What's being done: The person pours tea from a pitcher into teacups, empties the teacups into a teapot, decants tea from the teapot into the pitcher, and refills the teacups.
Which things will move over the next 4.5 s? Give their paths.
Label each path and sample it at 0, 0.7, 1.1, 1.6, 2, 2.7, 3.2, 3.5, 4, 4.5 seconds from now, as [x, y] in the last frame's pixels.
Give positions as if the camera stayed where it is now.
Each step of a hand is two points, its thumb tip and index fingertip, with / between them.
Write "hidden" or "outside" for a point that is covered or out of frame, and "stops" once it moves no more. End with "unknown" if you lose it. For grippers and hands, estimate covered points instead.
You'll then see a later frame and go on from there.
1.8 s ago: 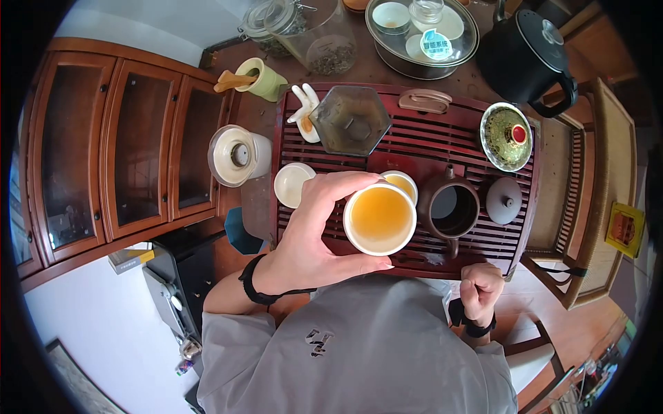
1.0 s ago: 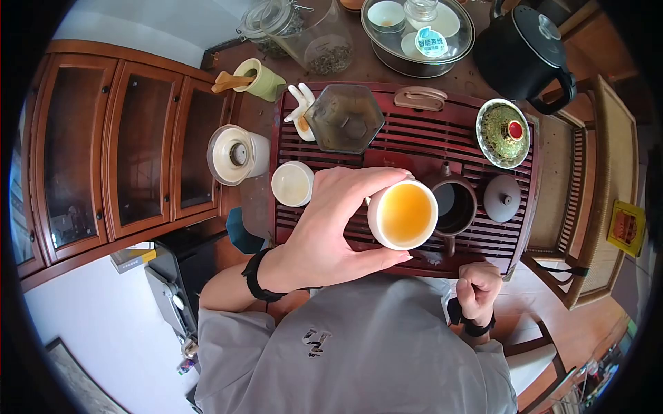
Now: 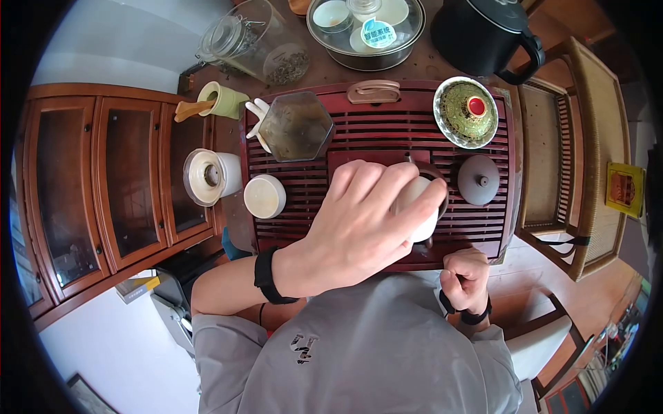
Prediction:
white teacup: [416, 207] [419, 201] [290, 208] [299, 197] [294, 189] stops
white teacup: [352, 195] [352, 195] [352, 195] [352, 195] [352, 195] [352, 195] [352, 195] [355, 197] [377, 205] [409, 191]
left hand: [400, 234]/[440, 187] [402, 227]/[432, 197] [303, 230]/[286, 173] [308, 219]/[294, 170] [312, 220]/[297, 166] [352, 232]/[345, 168] [351, 221]/[349, 170] [354, 218]/[348, 176] [375, 224]/[373, 185] [395, 216]/[428, 190]

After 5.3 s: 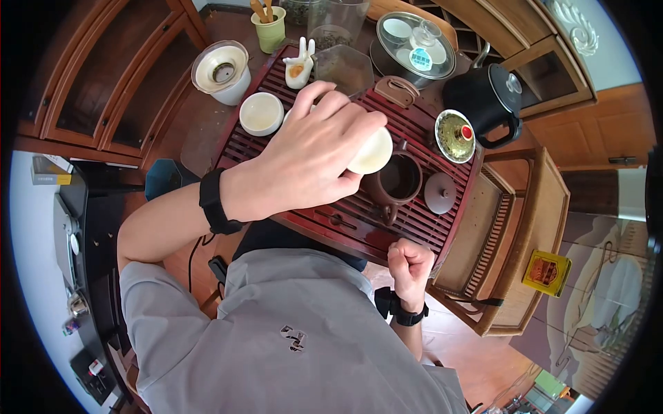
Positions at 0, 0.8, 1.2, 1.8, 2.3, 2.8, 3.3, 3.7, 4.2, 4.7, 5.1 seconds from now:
white teacup: [370, 149] [349, 143] stops
brown clay teapot lid: [440, 193] [440, 193] [440, 193] [443, 190] [404, 178] [403, 184] [405, 184] [412, 192] [441, 139] [411, 78] [397, 60]
brown clay teapot: [395, 179] [395, 179] [395, 179] [395, 179] [395, 179] [395, 179] [400, 185] [406, 192] [427, 136] [405, 83] [399, 64]
left hand: [349, 168]/[380, 128] [334, 172]/[362, 113] [266, 174]/[266, 128] [252, 184]/[232, 191] [236, 196]/[221, 199] [254, 219]/[272, 199] [341, 220]/[397, 183] [355, 230]/[409, 186] [364, 208]/[418, 135] [370, 175]/[389, 71] [374, 162]/[372, 52]
right hand: [389, 250]/[394, 268] [388, 253]/[397, 270] [447, 210]/[456, 220] [444, 189]/[457, 198] [405, 177]/[424, 187] [381, 212]/[416, 215] [399, 216]/[408, 219] [426, 214]/[417, 215] [467, 154]/[459, 165] [442, 78]/[436, 86] [414, 32]/[418, 45]

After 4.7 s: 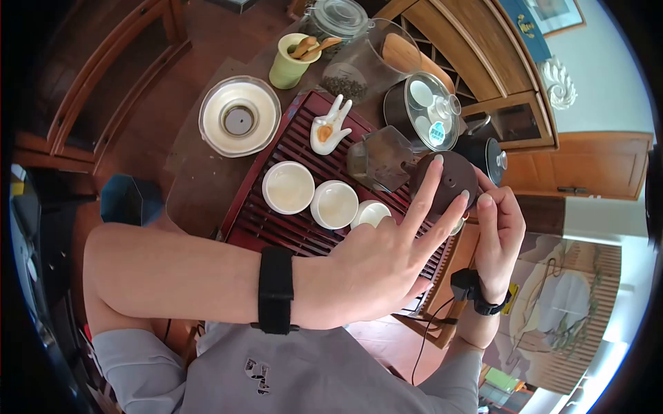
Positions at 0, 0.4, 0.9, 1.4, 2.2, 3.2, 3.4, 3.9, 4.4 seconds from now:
brown clay teapot lid: [450, 181] [448, 167] [440, 154] [434, 150] [416, 141] hidden hidden hidden hidden
brown clay teapot: [443, 184] [449, 173] [448, 163] [444, 162] [431, 162] [421, 165] [429, 159] stops
left hand: [416, 276]/[457, 201] [424, 270]/[453, 183] [433, 263]/[448, 169] [430, 263]/[443, 166] [384, 210]/[423, 133] [390, 208]/[430, 125] [396, 209]/[435, 122] [400, 208]/[427, 117] [396, 207]/[419, 117]
right hand: [482, 199]/[473, 202] [487, 169]/[481, 175] [481, 149]/[481, 154] [475, 142]/[474, 135] [475, 154]/[491, 176] [478, 179]/[479, 171] [484, 177]/[484, 168] [483, 176]/[484, 163] [479, 168]/[481, 154]

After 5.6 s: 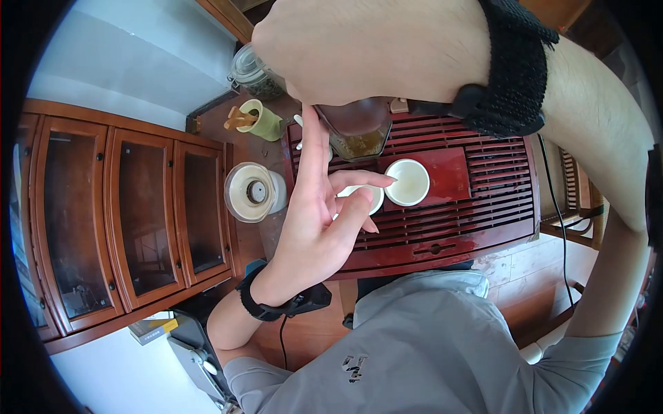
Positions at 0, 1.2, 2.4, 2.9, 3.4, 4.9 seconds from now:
brown clay teapot lid: hidden [341, 89] [508, 175] [499, 190] stops
brown clay teapot: [354, 113] [377, 91] [500, 183] [494, 190] stops
hexagonal glass pitcher: [360, 143] [360, 143] [360, 143] [360, 143] [360, 143] [285, 185]
left hand: [368, 188]/[303, 103] [382, 201]/[335, 108] [318, 261]/[315, 277] [311, 253]/[307, 274] [321, 262]/[319, 285] [330, 270]/[324, 290]
right hand: [360, 88]/[351, 71] [370, 57]/[402, 54] [536, 191]/[528, 206] [506, 219]/[507, 223] [488, 214]/[512, 144] [305, 224]/[277, 88]

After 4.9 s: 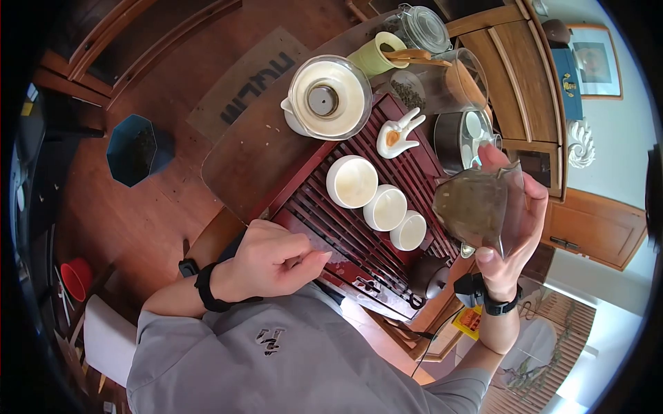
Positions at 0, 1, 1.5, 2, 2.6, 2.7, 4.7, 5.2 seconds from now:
hexagonal glass pitcher: [480, 208] [443, 212] [462, 216] [482, 220] [448, 213] [447, 214] [464, 244] [459, 247]
right hand: [476, 252]/[524, 164] [411, 256]/[453, 169] unknown

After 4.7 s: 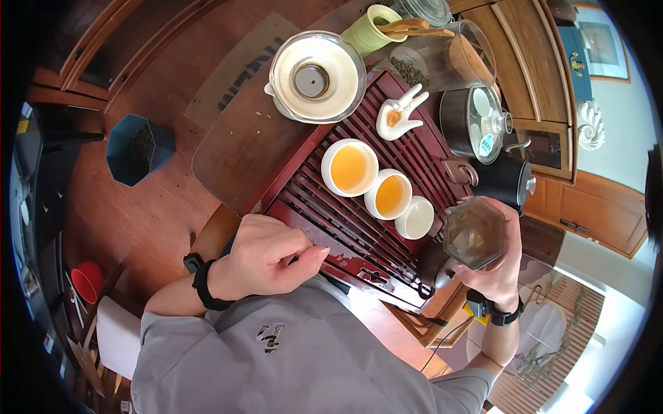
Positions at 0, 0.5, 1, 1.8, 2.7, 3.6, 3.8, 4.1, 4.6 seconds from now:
hexagonal glass pitcher: [474, 233] [468, 236] [466, 241] [463, 244] [477, 219] [468, 198] [456, 190] [452, 187] [449, 185]
right hand: [452, 269]/[483, 200] [455, 269]/[474, 207] [453, 273]/[472, 209] [449, 274]/[469, 207] [461, 248]/[490, 191] [463, 222]/[490, 169] [453, 217]/[479, 165] [446, 215]/[480, 162] [468, 269]/[482, 267]

